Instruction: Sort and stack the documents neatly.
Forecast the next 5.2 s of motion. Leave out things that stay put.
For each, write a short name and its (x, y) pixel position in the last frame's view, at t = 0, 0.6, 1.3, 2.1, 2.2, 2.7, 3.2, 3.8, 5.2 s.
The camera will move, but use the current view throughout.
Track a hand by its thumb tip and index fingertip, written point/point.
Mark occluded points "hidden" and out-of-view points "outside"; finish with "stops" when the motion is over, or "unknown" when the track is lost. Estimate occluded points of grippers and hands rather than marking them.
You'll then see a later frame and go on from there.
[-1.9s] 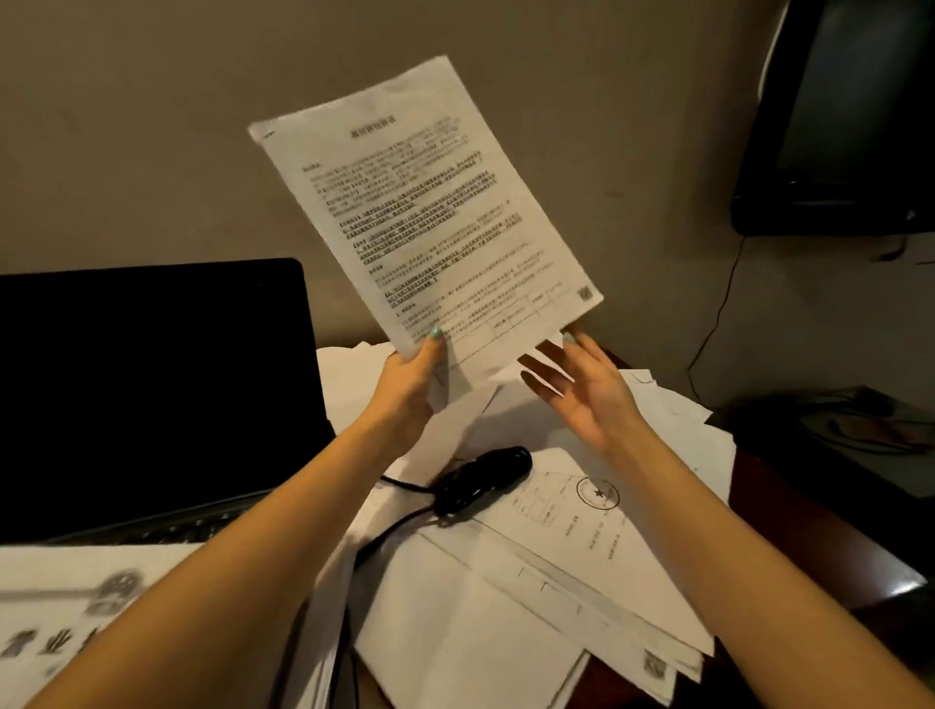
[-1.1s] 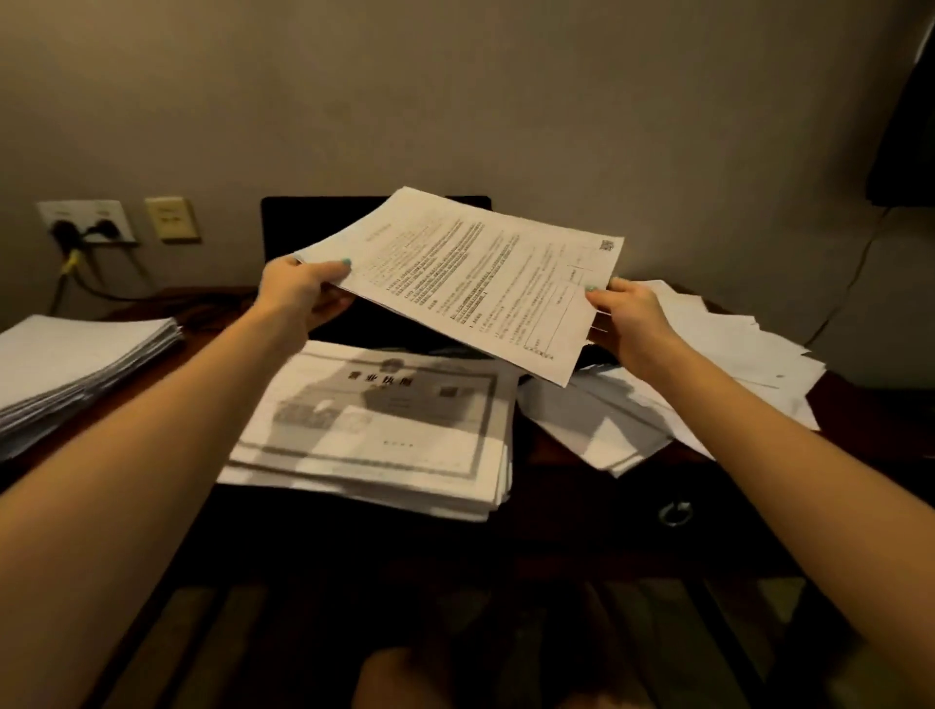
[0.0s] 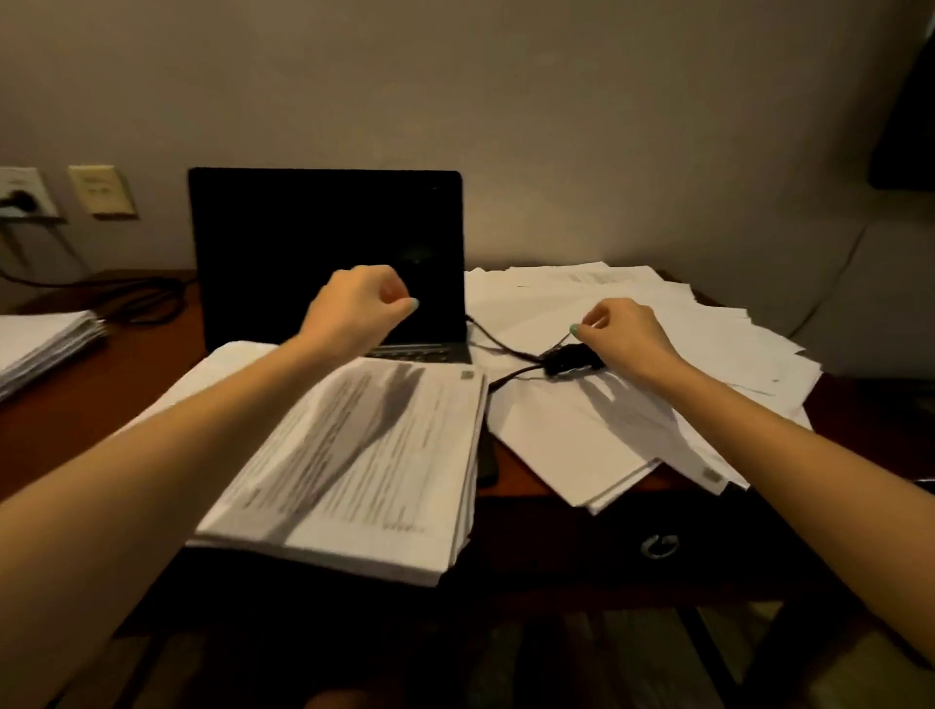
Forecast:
white sheets with printed table: hidden hidden hidden (663, 303) (677, 296) (792, 176) (687, 272) (609, 310) (659, 222)
printed form with QR code: hidden (543, 299) (538, 304) (556, 299) (554, 302) (597, 222) (584, 222) hidden hidden
blank-backed white sheets: hidden (665, 356) (663, 343) (694, 353) stops
left hand: (414, 297)/(404, 301) (592, 325)/(554, 326) (547, 271)/(543, 284) (549, 273)/(549, 284) (541, 278)/(545, 289) (577, 238)/(581, 245) (545, 237)/(549, 244) (600, 299)/(600, 305) (600, 280)/(601, 269)
right hand: (574, 323)/(583, 326) (666, 312)/(685, 297) (717, 299)/(715, 300) (731, 315)/(736, 325) (746, 311)/(745, 320) (860, 231)/(851, 234) (763, 269)/(752, 277) (664, 317)/(661, 313) (727, 228)/(748, 207)

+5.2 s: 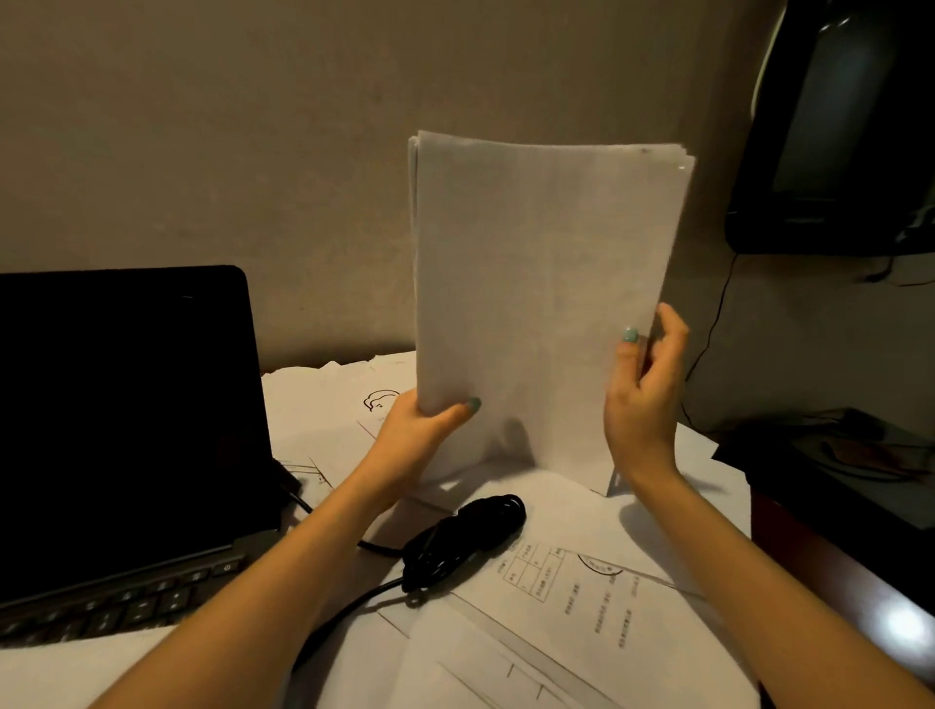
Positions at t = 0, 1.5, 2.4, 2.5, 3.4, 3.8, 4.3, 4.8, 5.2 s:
white sheets with printed table: (541, 307) (265, 398) outside stops
bunch of forms with QR code: hidden hidden hidden hidden (399, 438) (422, 427) (426, 414) (368, 321) (364, 283)
blank-backed white sheets: (599, 526) (599, 526) (599, 526) (599, 526) (599, 526) (551, 474) (569, 410) (525, 377) (539, 333)
left hand: (475, 403)/(475, 389) outside outside outside (397, 425)/(349, 422) (405, 412)/(360, 394) (408, 423)/(399, 414) (311, 330)/(303, 337) (338, 278)/(344, 288)
right hand: (625, 332)/(644, 302) (458, 420)/(440, 423) (247, 664)/(314, 594) (337, 607)/(371, 574) (560, 446)/(585, 401) (579, 419)/(599, 415) (657, 388)/(656, 399) (615, 393)/(619, 402) (634, 365)/(632, 368)

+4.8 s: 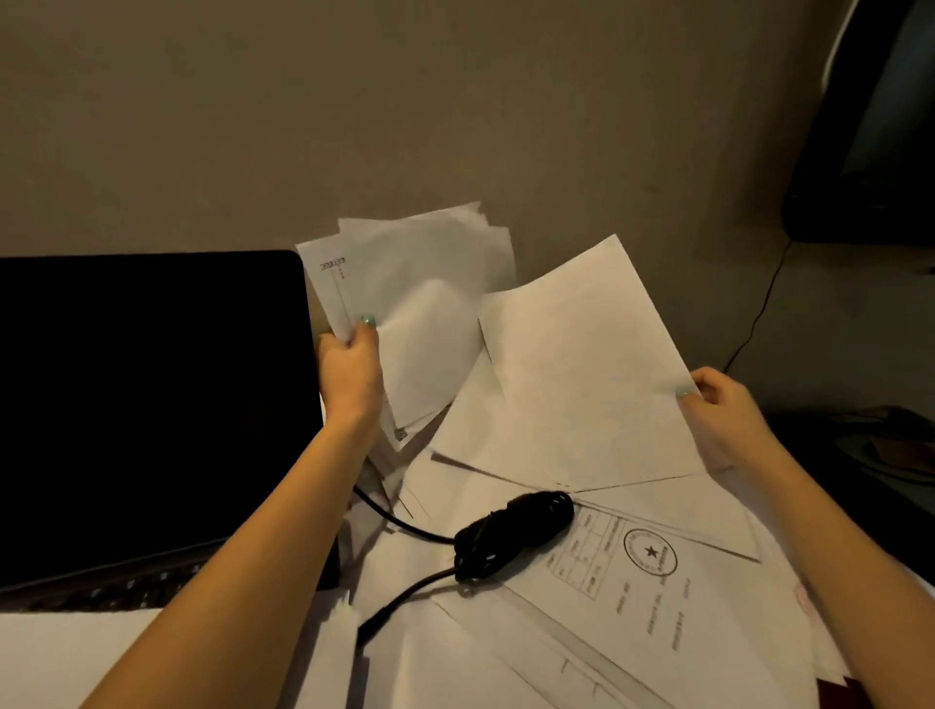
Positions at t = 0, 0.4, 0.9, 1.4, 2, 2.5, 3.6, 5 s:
bunch of forms with QR code: (416, 307) (418, 270) (384, 243) (363, 255) (290, 214) (286, 71) hidden hidden
blank-backed white sheets: (584, 373) (606, 329) (553, 351) (514, 338) (457, 266) (470, 83) (530, 345) (514, 263)
left hand: (361, 315)/(352, 322) (392, 264)/(398, 274) (378, 227)/(383, 240) (389, 247)/(370, 277) (316, 172)/(336, 205) (353, 141)/(346, 171) (447, 282)/(451, 269) (429, 253)/(380, 224)
right hand: (664, 388)/(668, 397) (688, 361)/(686, 364) (642, 344)/(634, 344) (604, 272)/(610, 289) (560, 172)/(575, 188) (637, 29)/(656, 48) (500, 254)/(492, 212) (621, 215)/(621, 195)

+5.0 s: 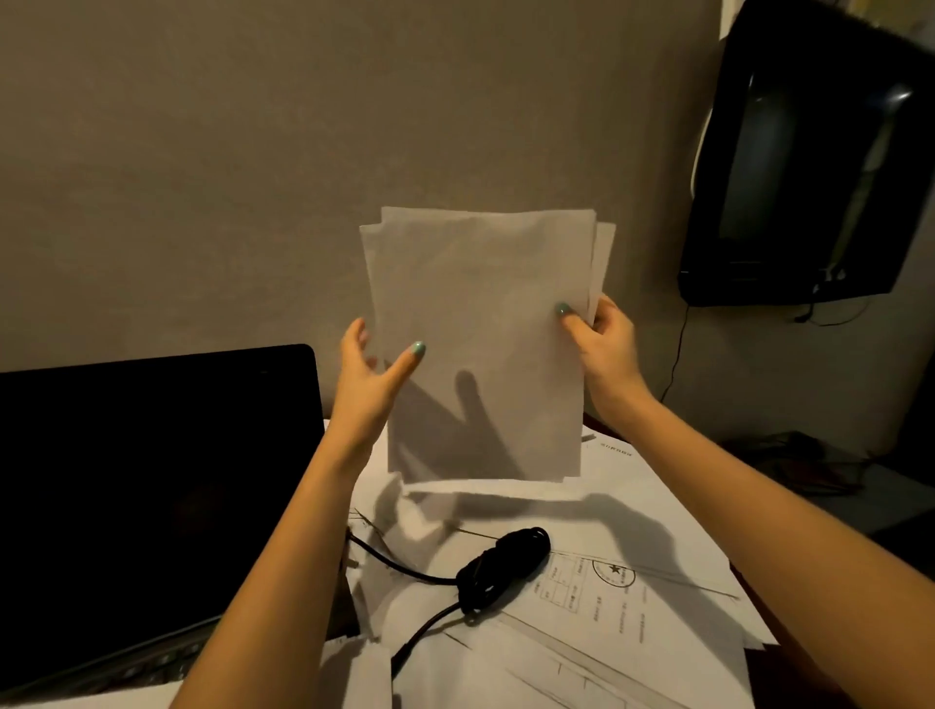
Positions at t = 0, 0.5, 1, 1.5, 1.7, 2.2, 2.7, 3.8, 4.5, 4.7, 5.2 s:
blank-backed white sheets: (485, 344) (496, 380) (479, 326) (434, 356) (387, 421) outside stops
bunch of blank white sheets: hidden hidden hidden hidden hidden hidden (658, 602) (658, 602) (583, 494) (570, 501) (561, 500)
left hand: (419, 340)/(373, 316) (445, 346)/(448, 321) (434, 350)/(436, 345) (295, 349)/(283, 328) (139, 471)/(128, 436) outside outside (437, 476)/(398, 465) (442, 479)/(377, 463) (461, 481)/(415, 441) (477, 467)/(456, 470)
right hand: (562, 307)/(560, 292) (551, 319)/(582, 281) (571, 433)/(566, 433) (602, 355)/(605, 344) (546, 404)/(544, 389) (320, 669)/(336, 673) (318, 672)/(354, 629) (546, 471)/(562, 432) (600, 440)/(611, 451) (580, 444)/(589, 453) (587, 458)/(591, 456)

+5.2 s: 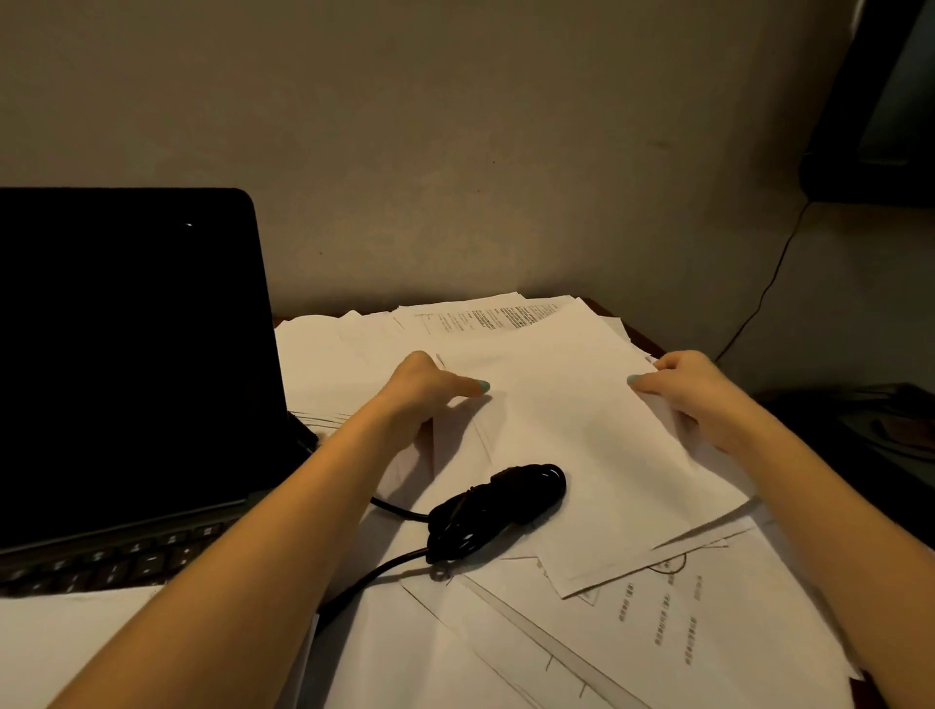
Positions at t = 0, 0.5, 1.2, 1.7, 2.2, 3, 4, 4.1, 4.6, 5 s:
bunch of blank white sheets: (577, 439) (573, 361) (585, 248) (537, 373) (527, 396) (581, 226) (487, 235) (485, 229) (535, 264) (421, 287)
left hand: (486, 383)/(459, 384) (491, 327)/(483, 316) (513, 318)/(511, 306) (476, 359)/(466, 363) (466, 393)/(445, 390) (476, 281)/(481, 246) (454, 312)/(450, 307) (455, 301)/(450, 297) (405, 287)/(407, 270) outside
right hand: (633, 385)/(639, 384) (640, 345)/(639, 342) (656, 275)/(661, 277) (595, 372)/(591, 380) (575, 398)/(583, 386) (643, 291)/(656, 275) (576, 359)/(577, 353) (587, 350)/(586, 341) (681, 367)/(684, 350) (624, 351)/(611, 327)

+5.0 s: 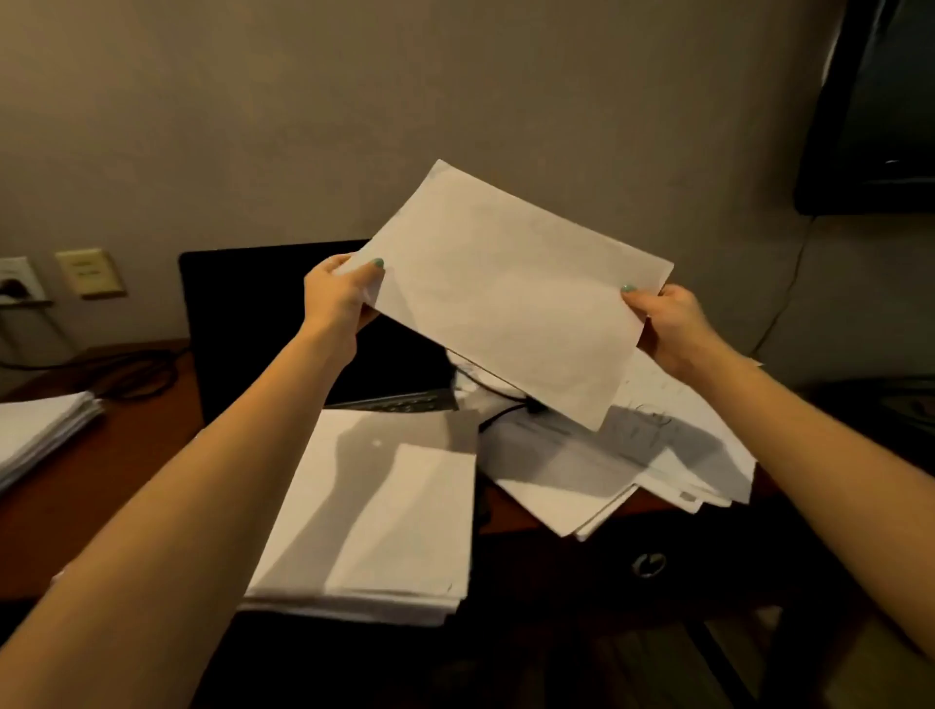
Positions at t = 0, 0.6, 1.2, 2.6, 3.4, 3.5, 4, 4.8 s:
bunch of blank white sheets: (511, 285) (321, 485) (450, 432) stops
document with round stamps: (672, 431) (672, 431) (672, 431) (671, 415) (657, 317) (636, 326) (603, 340) (560, 308)
printed text document: hidden (570, 331) (570, 331) (562, 315) (534, 328) (521, 326) hidden hidden
left hand: (381, 260)/(372, 259) (147, 485)/(132, 496) (373, 383)/(370, 370) (531, 334)/(516, 353) (503, 356)/(508, 353) (505, 347)/(508, 352) (533, 336)/(521, 349) (487, 325)/(488, 309)
right hand: (619, 292)/(615, 285) (441, 422)/(444, 403) (556, 374)/(558, 361) (703, 339)/(710, 341) (729, 325)/(732, 321) (713, 328)/(713, 326) (676, 340)/(673, 340) (670, 373)/(688, 368)

